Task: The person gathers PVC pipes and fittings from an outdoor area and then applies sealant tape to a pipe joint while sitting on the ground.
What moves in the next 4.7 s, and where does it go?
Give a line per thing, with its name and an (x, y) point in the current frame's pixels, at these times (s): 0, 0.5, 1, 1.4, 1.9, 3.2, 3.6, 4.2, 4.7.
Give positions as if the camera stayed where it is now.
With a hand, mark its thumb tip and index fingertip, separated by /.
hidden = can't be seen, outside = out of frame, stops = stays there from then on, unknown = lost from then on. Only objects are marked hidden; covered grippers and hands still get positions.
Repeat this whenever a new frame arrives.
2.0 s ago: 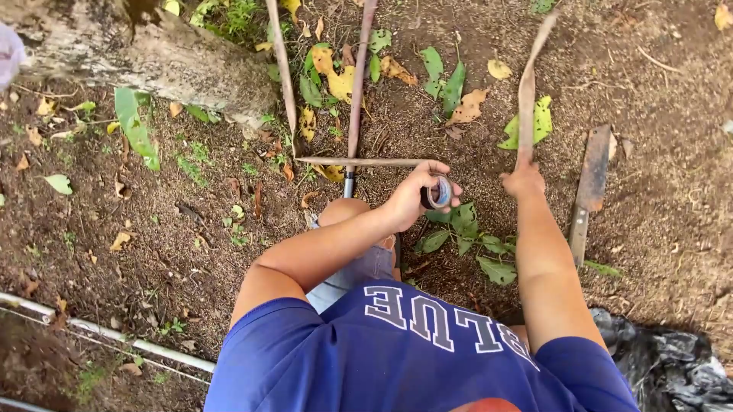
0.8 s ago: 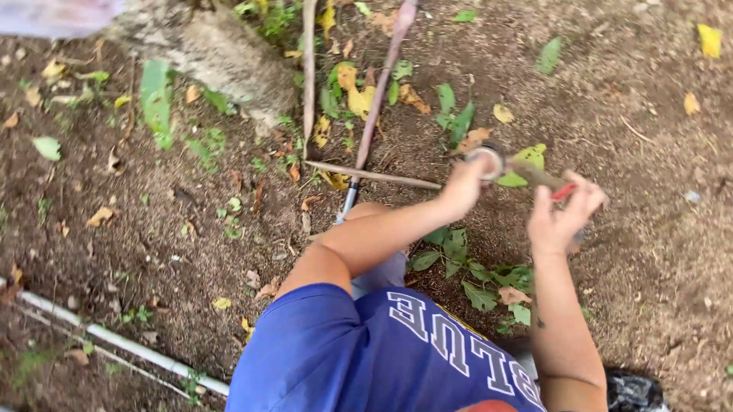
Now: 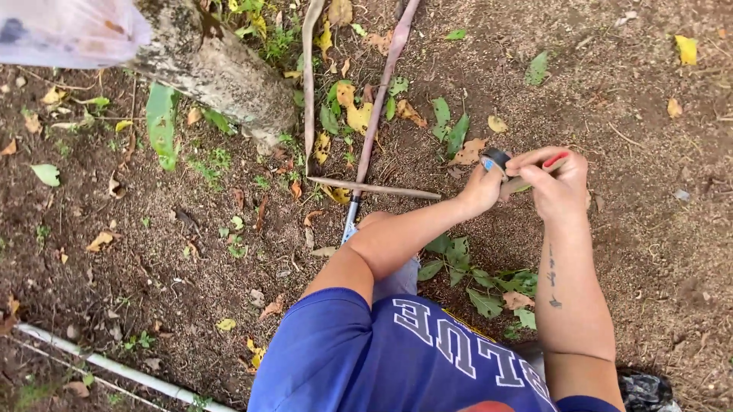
flat brown hose with red lining: (515, 182) (513, 184) (526, 173) (534, 175) (536, 174) (519, 184) (526, 181) (511, 183) (507, 183)
black tape roll: (495, 161) (497, 162) (506, 169) (510, 177) (509, 180) (493, 194) (503, 192) (492, 182) (496, 185)
left hand: (497, 154)/(514, 177) (504, 162)/(514, 178) (512, 156)/(505, 159) (515, 160)/(505, 176) (517, 163)/(506, 179) (529, 175)/(548, 173) (537, 171)/(549, 178) (527, 172)/(538, 185) (524, 178)/(532, 195)
right hand: (518, 168)/(522, 163) (529, 148)/(535, 155) (623, 147)/(582, 142) (637, 152)/(586, 156) (631, 146)/(583, 153) (514, 167)/(508, 168) (520, 153)/(514, 161) (506, 145)/(508, 160) (519, 141)/(513, 163)

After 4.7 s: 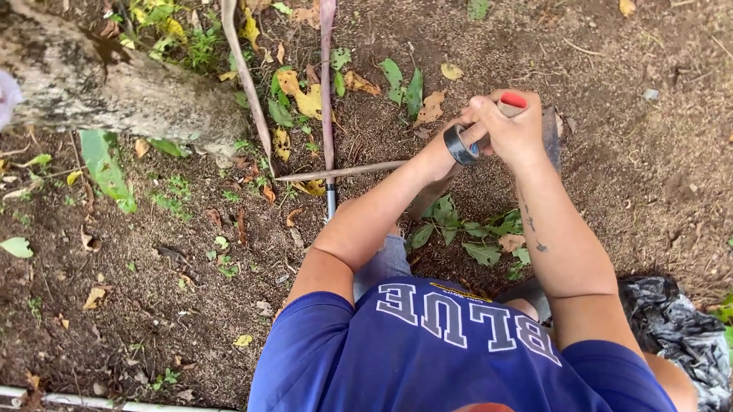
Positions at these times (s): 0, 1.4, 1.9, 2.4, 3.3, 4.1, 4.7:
flat brown hose with red lining: (472, 140) (495, 160) (479, 167) (474, 168) (505, 111) (423, 101) (406, 89)
black tape roll: (462, 144) (452, 182) (434, 186) (435, 188) (455, 111) stops
left hand: (488, 130)/(502, 144) (474, 157)/(479, 164) (463, 151)/(480, 165) (456, 154)/(476, 159) (449, 87)/(469, 81) (360, 58)/(373, 72) (337, 51)/(350, 52)
right hand: (473, 94)/(472, 118) (639, 212)/(544, 163) (570, 294)/(502, 222) (473, 220)/(487, 225) (705, 109)/(637, 128) (534, 88)/(515, 98) (521, 76)/(506, 89)

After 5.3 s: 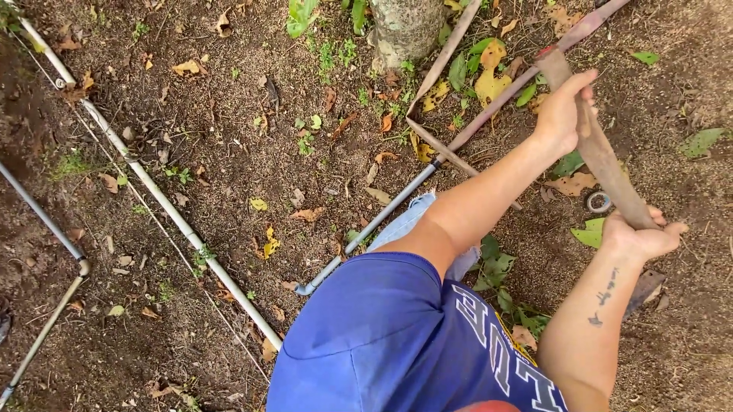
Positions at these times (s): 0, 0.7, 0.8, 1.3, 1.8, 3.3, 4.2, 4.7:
flat brown hose with red lining: (596, 149) (601, 153) (602, 152) (608, 153) (626, 189) (591, 216) stops
left hand: (597, 75)/(590, 94) (603, 73)/(602, 93) (608, 77)/(601, 96) (618, 86)/(604, 102) (682, 170)/(653, 181) (665, 180)/(637, 190) (662, 185)/(634, 192) (652, 172)/(628, 187)
right hand: (682, 228)/(674, 218) (685, 234)/(675, 227) (686, 235)/(678, 223) (682, 234)/(675, 223) (587, 200)/(631, 177) (562, 222)/(549, 214) (574, 220)/(577, 220) (567, 220)/(572, 226)

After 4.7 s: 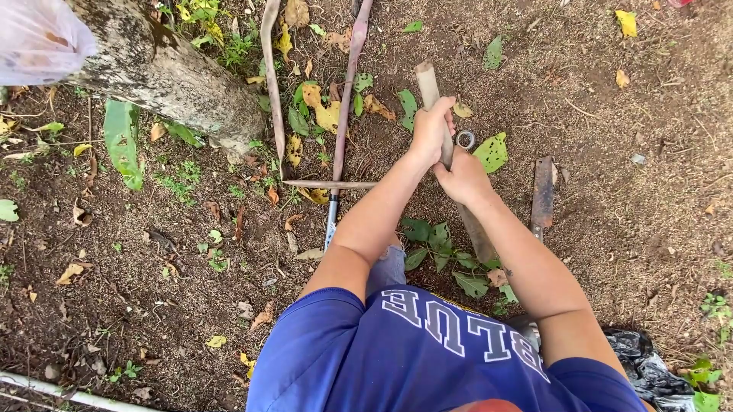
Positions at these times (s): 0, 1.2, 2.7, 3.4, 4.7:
flat brown hose with red lining: (449, 154) (452, 148) (429, 133) (439, 146) (438, 142)
left hand: (455, 99)/(452, 119) (453, 93)/(451, 104) (418, 91)/(419, 109) (416, 87)/(416, 94) (417, 80)/(427, 99)
right hand: (434, 170)/(443, 170) (439, 156)/(449, 159) (422, 157)/(438, 159) (427, 157)/(443, 155) (429, 155)/(436, 158)

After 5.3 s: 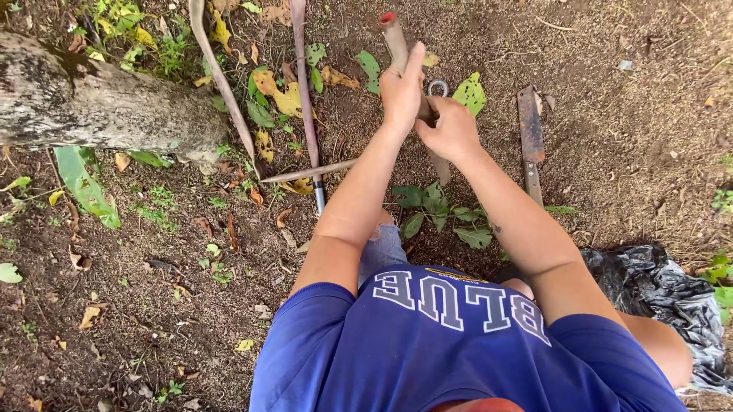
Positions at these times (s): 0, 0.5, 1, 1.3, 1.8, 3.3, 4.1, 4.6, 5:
flat brown hose with red lining: (424, 105) (424, 108) (409, 107) (414, 110) (418, 111) (429, 101) (444, 87) stops
left hand: (422, 46)/(421, 77) (423, 51)/(422, 77) (402, 53)/(398, 68) (414, 61)/(404, 76) (418, 66)/(409, 75) (420, 49)/(421, 66) (450, 77)/(450, 47) stops
right hand: (418, 123)/(422, 121) (420, 122)/(422, 121) (406, 117)/(412, 120) (409, 119)/(421, 117) (408, 130)/(416, 121) (420, 112)/(424, 111) (426, 98)/(432, 87) (430, 97)/(436, 106) (438, 95)/(439, 100)

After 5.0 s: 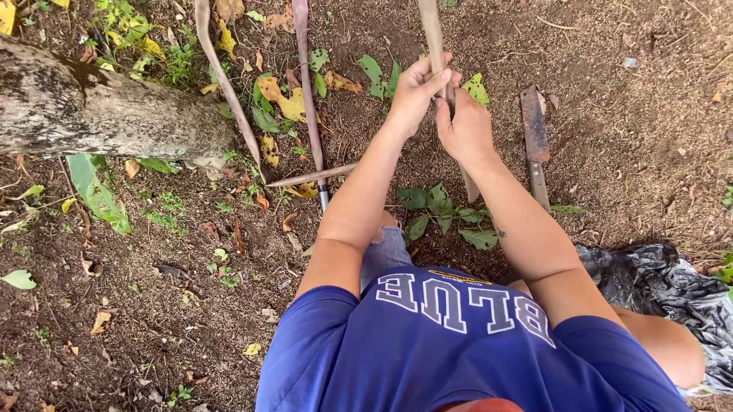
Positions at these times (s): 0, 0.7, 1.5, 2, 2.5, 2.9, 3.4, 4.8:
flat brown hose with red lining: (446, 92) (386, 116) (365, 108) (348, 102) (332, 128) (338, 156) (331, 175) (350, 166)
black tape roll: (442, 90) (442, 90) (442, 90) (442, 90) (442, 90) (442, 90) (442, 90) (445, 164)
left hand: (452, 75)/(452, 54) (358, 69)/(370, 75) unknown
right hand: (442, 98)/(443, 102) (526, 188)/(538, 192) (505, 190)/(522, 190) (497, 190)/(508, 184) (518, 180)/(555, 177) (452, 141)/(464, 120) (451, 124)/(457, 106) (450, 156)/(440, 147)

